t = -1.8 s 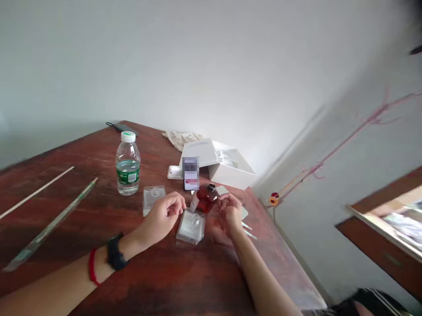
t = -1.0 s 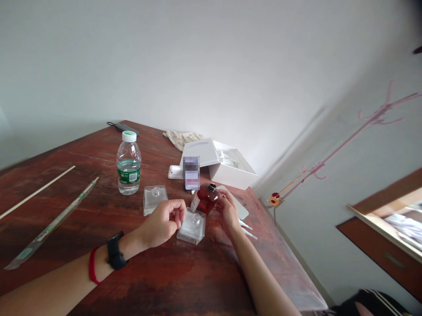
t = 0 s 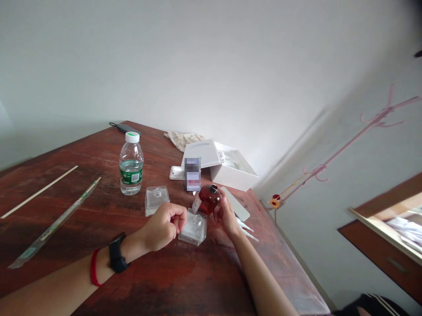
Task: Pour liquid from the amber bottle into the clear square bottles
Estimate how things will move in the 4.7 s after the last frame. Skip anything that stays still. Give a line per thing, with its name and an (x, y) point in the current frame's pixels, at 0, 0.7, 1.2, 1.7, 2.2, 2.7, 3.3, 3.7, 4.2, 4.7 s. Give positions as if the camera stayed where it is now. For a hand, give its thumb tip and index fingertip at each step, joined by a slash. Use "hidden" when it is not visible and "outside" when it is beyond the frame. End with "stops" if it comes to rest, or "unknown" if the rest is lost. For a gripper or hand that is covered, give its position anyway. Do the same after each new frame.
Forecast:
amber bottle with white label: (208, 199) (209, 197) (206, 200) (200, 197) (196, 196) (201, 194) (198, 196) (195, 199) (186, 194) (183, 192)
left hand: (173, 235)/(177, 235) (189, 217)/(194, 204) (199, 222)/(196, 197) (198, 221)/(193, 194) (194, 214)/(189, 189) (190, 212)/(196, 191) (189, 210)/(189, 185) (191, 213)/(189, 183) (188, 205)/(181, 181) (187, 202)/(178, 180)

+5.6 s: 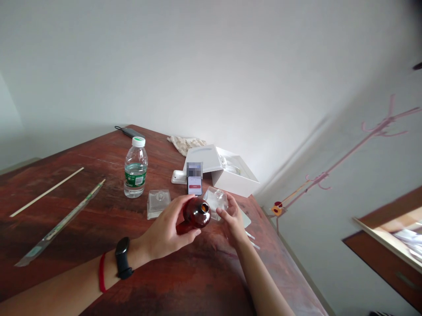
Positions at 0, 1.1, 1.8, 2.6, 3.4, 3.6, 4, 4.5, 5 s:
amber bottle with white label: (194, 215) (197, 234) (197, 235) (195, 222) (194, 219) stops
left hand: (197, 230)/(197, 198) (199, 243)/(203, 209) (200, 244)/(203, 210) (201, 229)/(197, 201) (202, 228)/(194, 200) stops
right hand: (215, 208)/(219, 194) (219, 208)/(218, 193) (215, 210)/(215, 190) (224, 207)/(218, 192) stops

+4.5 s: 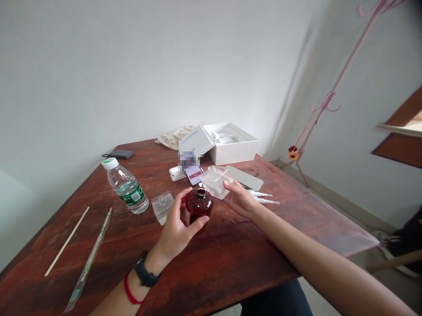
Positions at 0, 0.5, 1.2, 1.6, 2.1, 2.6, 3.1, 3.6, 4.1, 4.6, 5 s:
left hand: (207, 215)/(193, 191) (207, 215)/(193, 191) (206, 215)/(193, 191) (206, 215)/(193, 190) (206, 215)/(193, 190) (207, 215)/(194, 191) (206, 214)/(194, 189) (210, 220)/(196, 189) (214, 227)/(200, 192) (214, 229)/(199, 192) (207, 218)/(190, 185)

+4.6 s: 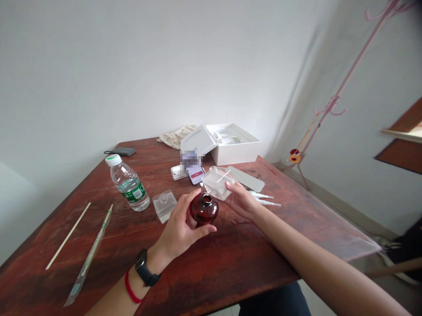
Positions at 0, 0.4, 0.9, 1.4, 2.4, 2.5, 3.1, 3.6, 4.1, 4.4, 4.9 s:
amber bottle with white label: (203, 212) (196, 206) (197, 205) (197, 202) (195, 207) stops
left hand: (216, 229)/(201, 191) (209, 217)/(192, 184) (208, 215)/(193, 188) (204, 210)/(192, 184) (206, 213)/(196, 185) (207, 214)/(196, 185) (210, 216)/(198, 186) stops
right hand: (224, 183)/(215, 175) (226, 181)/(217, 171) (234, 182)/(220, 169) (234, 181)/(221, 170) (231, 190)/(221, 167) (230, 190)/(221, 167) (232, 193)/(222, 168) (230, 195)/(222, 168) (230, 196)/(226, 170) stops

